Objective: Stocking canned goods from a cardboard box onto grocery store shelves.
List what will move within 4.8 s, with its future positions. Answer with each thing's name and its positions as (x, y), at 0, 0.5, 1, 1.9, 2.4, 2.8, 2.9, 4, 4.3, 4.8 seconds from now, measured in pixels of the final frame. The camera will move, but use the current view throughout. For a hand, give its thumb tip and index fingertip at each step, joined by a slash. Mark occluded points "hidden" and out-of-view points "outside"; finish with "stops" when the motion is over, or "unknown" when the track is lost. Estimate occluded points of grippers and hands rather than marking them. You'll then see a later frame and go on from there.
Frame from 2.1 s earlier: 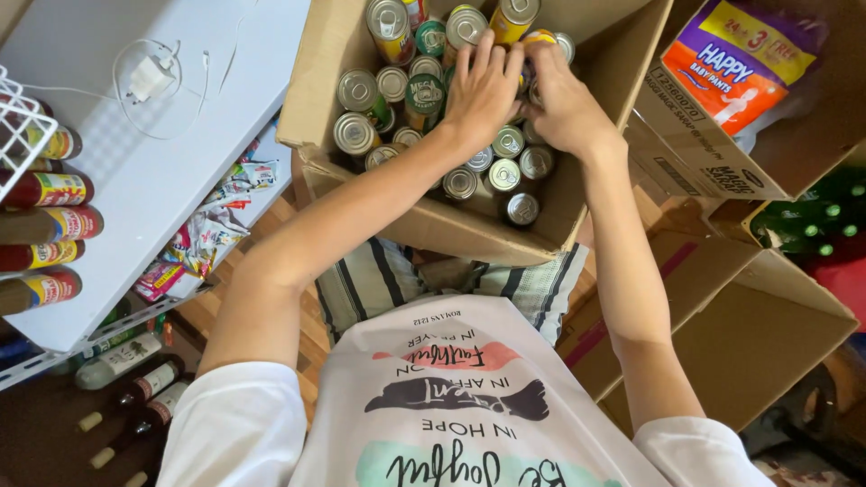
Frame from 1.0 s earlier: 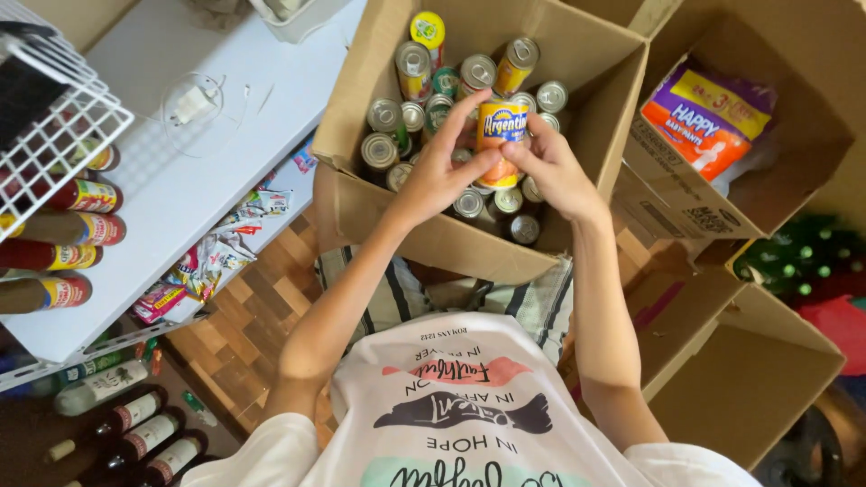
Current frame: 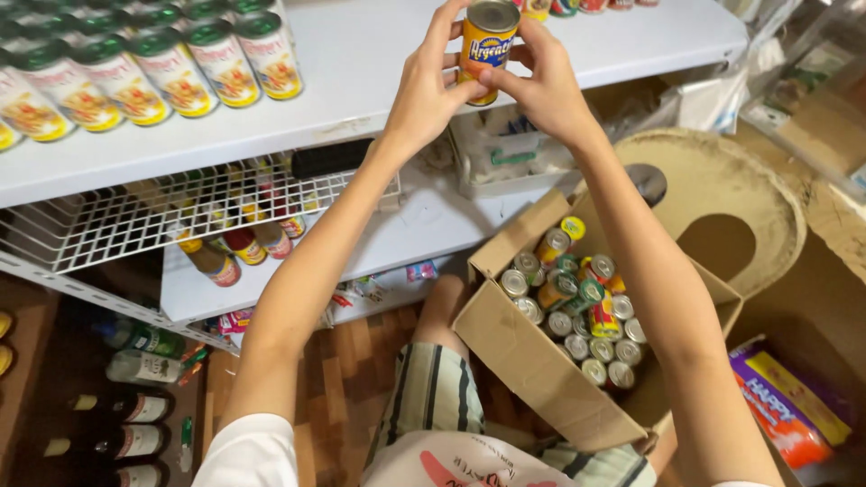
yellow Argentina can: (486, 49) (449, 10) outside outside outside outside outside hidden hidden hidden
left hand: (485, 87)/(467, 0) (452, 41)/outside (440, 11)/outside outside outside outside outside (678, 219)/(670, 214) (676, 290)/(668, 285) (657, 283)/(653, 275)
right hand: (481, 76)/(488, 27) (444, 30)/outside (444, 2)/outside (459, 29)/outside (459, 26)/outside (459, 27)/outside (460, 27)/outside (668, 224)/(670, 210) (660, 295)/(666, 285) (663, 292)/(670, 275)

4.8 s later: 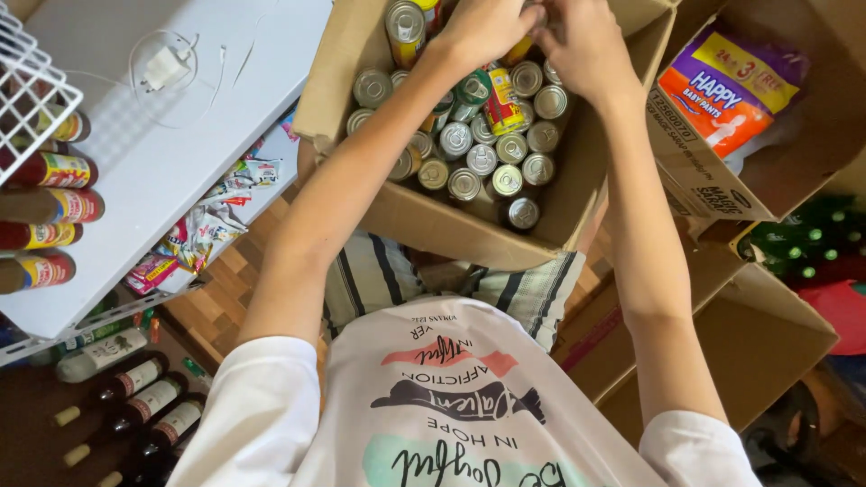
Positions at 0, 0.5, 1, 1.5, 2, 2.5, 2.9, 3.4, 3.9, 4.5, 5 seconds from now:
yellow Argentina can: (520, 49) (528, 28) (523, 31) (524, 23) outside hidden outside outside outside outside outside
left hand: (540, 16)/(533, 5) (517, 61)/(522, 10) (500, 57)/(523, 13) (529, 40)/outside outside unknown
right hand: (537, 32)/(541, 1) (531, 64)/(533, 14) (530, 66)/(533, 12) (528, 56)/outside (355, 17)/outside outside outside outside outside outside outside

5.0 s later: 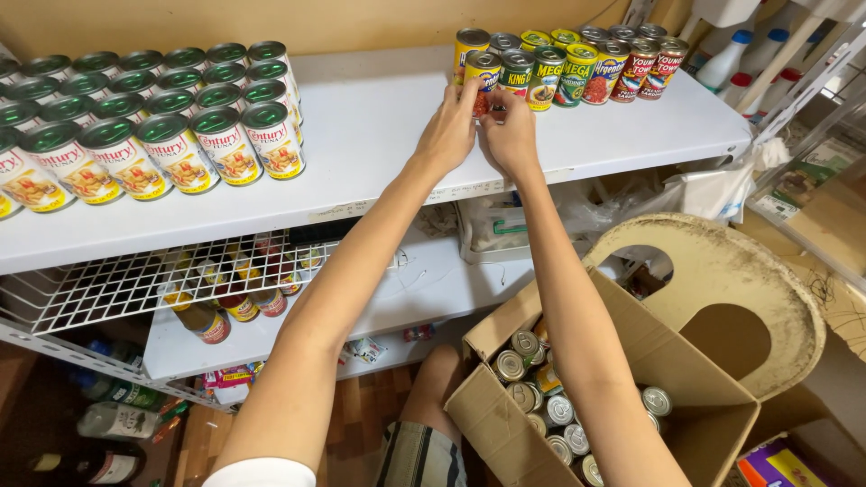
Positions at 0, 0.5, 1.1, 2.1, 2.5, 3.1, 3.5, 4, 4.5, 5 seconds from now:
green Mega sardines can: hidden hidden hidden (568, 381) (565, 376) (571, 390) (590, 388) (577, 377) (542, 329) (446, 173)
left hand: (468, 123)/(477, 82) (473, 124)/(483, 81) (586, 182)/(588, 161) (551, 391)/(570, 352) (553, 401)/(565, 358) (547, 387)/(572, 356) (581, 421)/(583, 356) (573, 391)/(575, 332) (544, 354)/(532, 285) (461, 192)/(441, 120)
right hand: (486, 117)/(489, 96) (493, 114)/(497, 96) (595, 170)/(595, 164) (569, 404)/(574, 360) (561, 409)/(566, 370) (565, 413)/(579, 374) (603, 377)/(633, 365) (569, 404)/(610, 352) (541, 365)/(585, 305) (466, 205)/(493, 122)

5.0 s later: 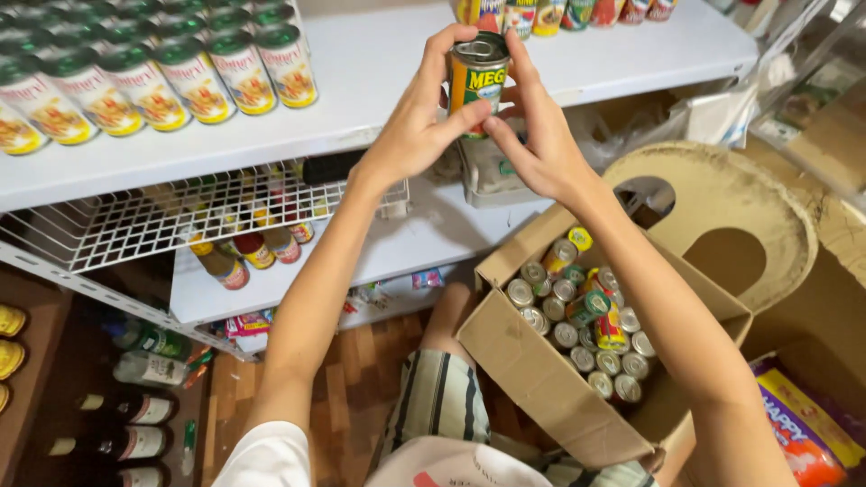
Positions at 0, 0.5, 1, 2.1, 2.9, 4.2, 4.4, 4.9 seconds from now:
green Mega sardines can: (478, 84) (444, 47) (440, 17) outside outside hidden hidden hidden
left hand: (488, 107)/(469, 34) (455, 57)/(441, 5) (444, 38)/outside (436, 8)/outside (442, 13)/outside (564, 310)/(584, 286) (569, 321)/(585, 288) (572, 323)/(589, 295)
right hand: (490, 123)/(519, 34) (455, 73)/outside (451, 43)/outside (446, 37)/outside (450, 37)/(446, 11) (586, 334)/(604, 289) (582, 338)/(603, 293) (602, 333)/(610, 296)

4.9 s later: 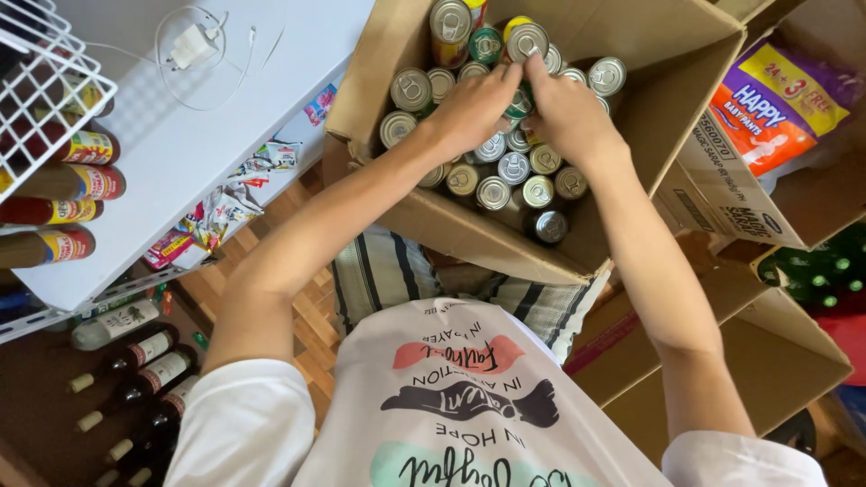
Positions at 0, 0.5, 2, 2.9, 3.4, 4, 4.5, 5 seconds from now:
green Mega sardines can: (518, 101) (521, 95) outside outside outside outside outside outside
left hand: (499, 120)/(511, 75) (509, 115)/(502, 10) unknown
right hand: (533, 123)/(534, 70) (557, 74)/(536, 54) unknown

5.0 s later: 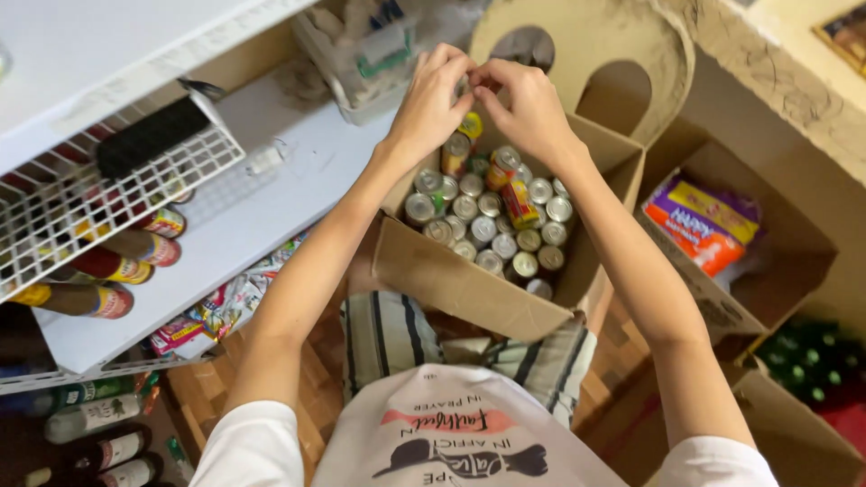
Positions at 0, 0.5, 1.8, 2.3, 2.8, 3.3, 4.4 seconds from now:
red and yellow CDO can: (502, 168) (494, 158) (497, 160) (401, 123) outside outside outside
left hand: (471, 95)/(470, 74) (482, 165)/(492, 132) (493, 167)/(486, 131) (401, 133)/(390, 82) outside outside outside
right hand: (478, 87)/(476, 78) (499, 173)/(499, 131) (509, 164)/(501, 132) (424, 136)/(413, 84) outside outside outside

